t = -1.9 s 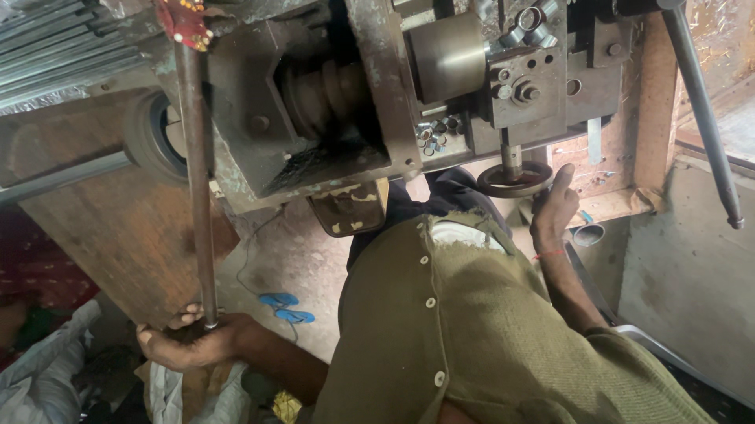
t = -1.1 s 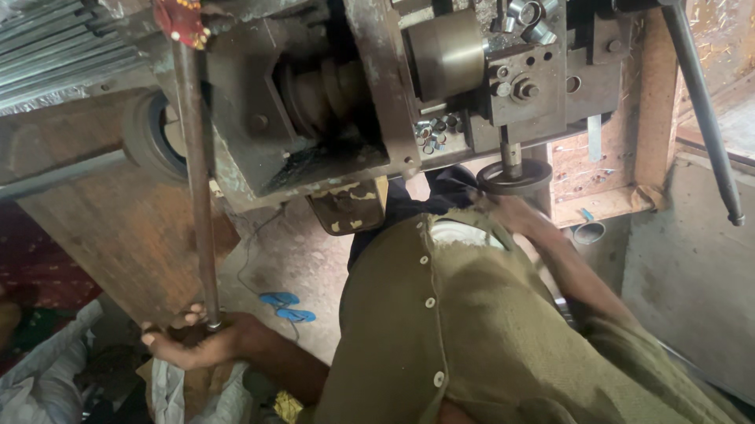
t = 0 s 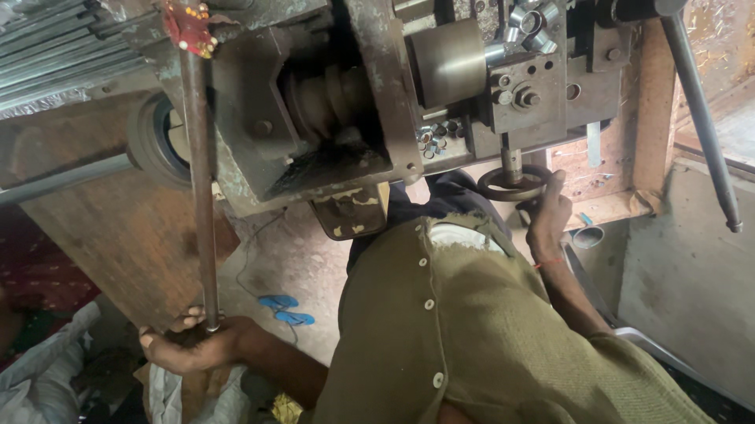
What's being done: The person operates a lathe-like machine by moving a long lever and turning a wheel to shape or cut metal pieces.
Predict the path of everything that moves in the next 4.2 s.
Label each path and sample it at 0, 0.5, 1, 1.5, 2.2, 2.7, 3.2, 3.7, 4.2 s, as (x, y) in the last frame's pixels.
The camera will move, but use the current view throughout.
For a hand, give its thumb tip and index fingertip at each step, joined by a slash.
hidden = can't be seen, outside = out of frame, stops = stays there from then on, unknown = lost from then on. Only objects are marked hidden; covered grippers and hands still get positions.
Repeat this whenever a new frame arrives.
left hand: (178, 316)/(145, 333) (186, 314)/(151, 335) (198, 314)/(156, 337) (172, 336)/(163, 324) (195, 319)/(158, 345) (184, 321)/(152, 341) (174, 334)/(151, 328) (177, 336)/(151, 333) (189, 324)/(153, 340)
right hand: (562, 174)/(529, 173) (570, 167)/(537, 191) (531, 184)/(524, 190) (500, 189)/(496, 184) (476, 198)/(482, 201) (494, 199)/(493, 200) (573, 173)/(533, 193) (565, 175)/(533, 193) (527, 194)/(523, 196)

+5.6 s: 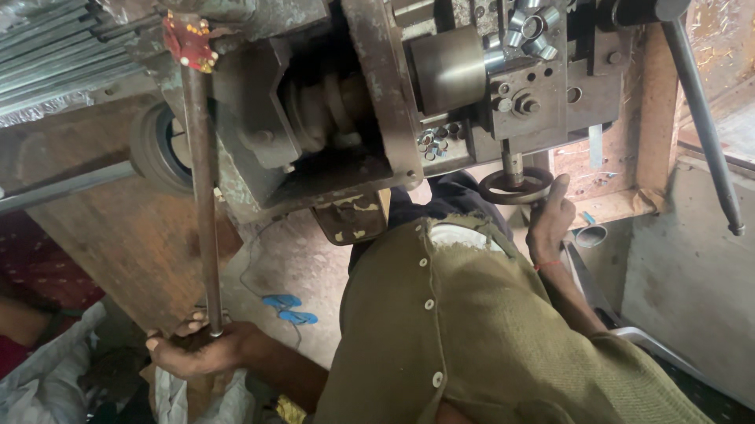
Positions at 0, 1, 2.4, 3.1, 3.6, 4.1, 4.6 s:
left hand: (158, 356)/(152, 331) (193, 332)/(159, 342) (187, 321)/(153, 345) (189, 322)/(154, 347) (188, 326)/(152, 345) (201, 324)/(162, 349) (186, 330)/(149, 347)
right hand: (568, 177)/(532, 190) (529, 194)/(528, 194) (556, 180)/(525, 177) (566, 171)/(535, 186) (530, 198)/(526, 193) (493, 191)/(492, 184) (494, 193)/(493, 189)

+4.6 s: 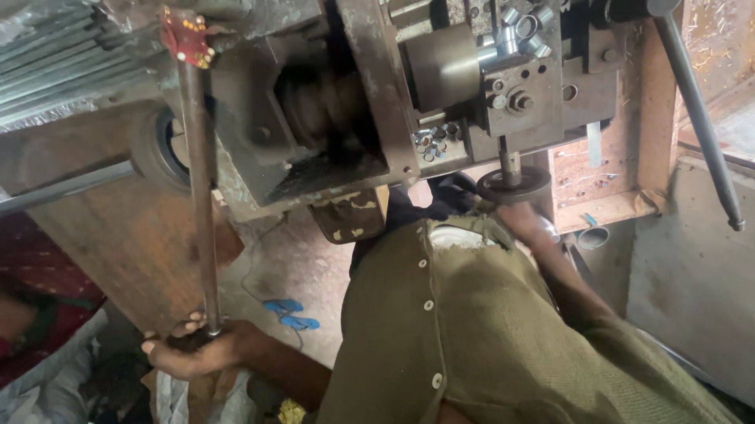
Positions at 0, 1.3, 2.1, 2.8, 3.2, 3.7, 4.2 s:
left hand: (183, 326)/(147, 342) (181, 323)/(143, 339) (182, 318)/(149, 340) (186, 320)/(154, 341) (182, 324)/(151, 337) (190, 318)/(156, 341) (202, 321)/(170, 343)
right hand: (493, 190)/(492, 186) (503, 184)/(501, 183) (491, 202)/(493, 205) (562, 171)/(528, 170) (572, 166)/(536, 197) (488, 188)/(490, 179) (492, 186)/(488, 181)

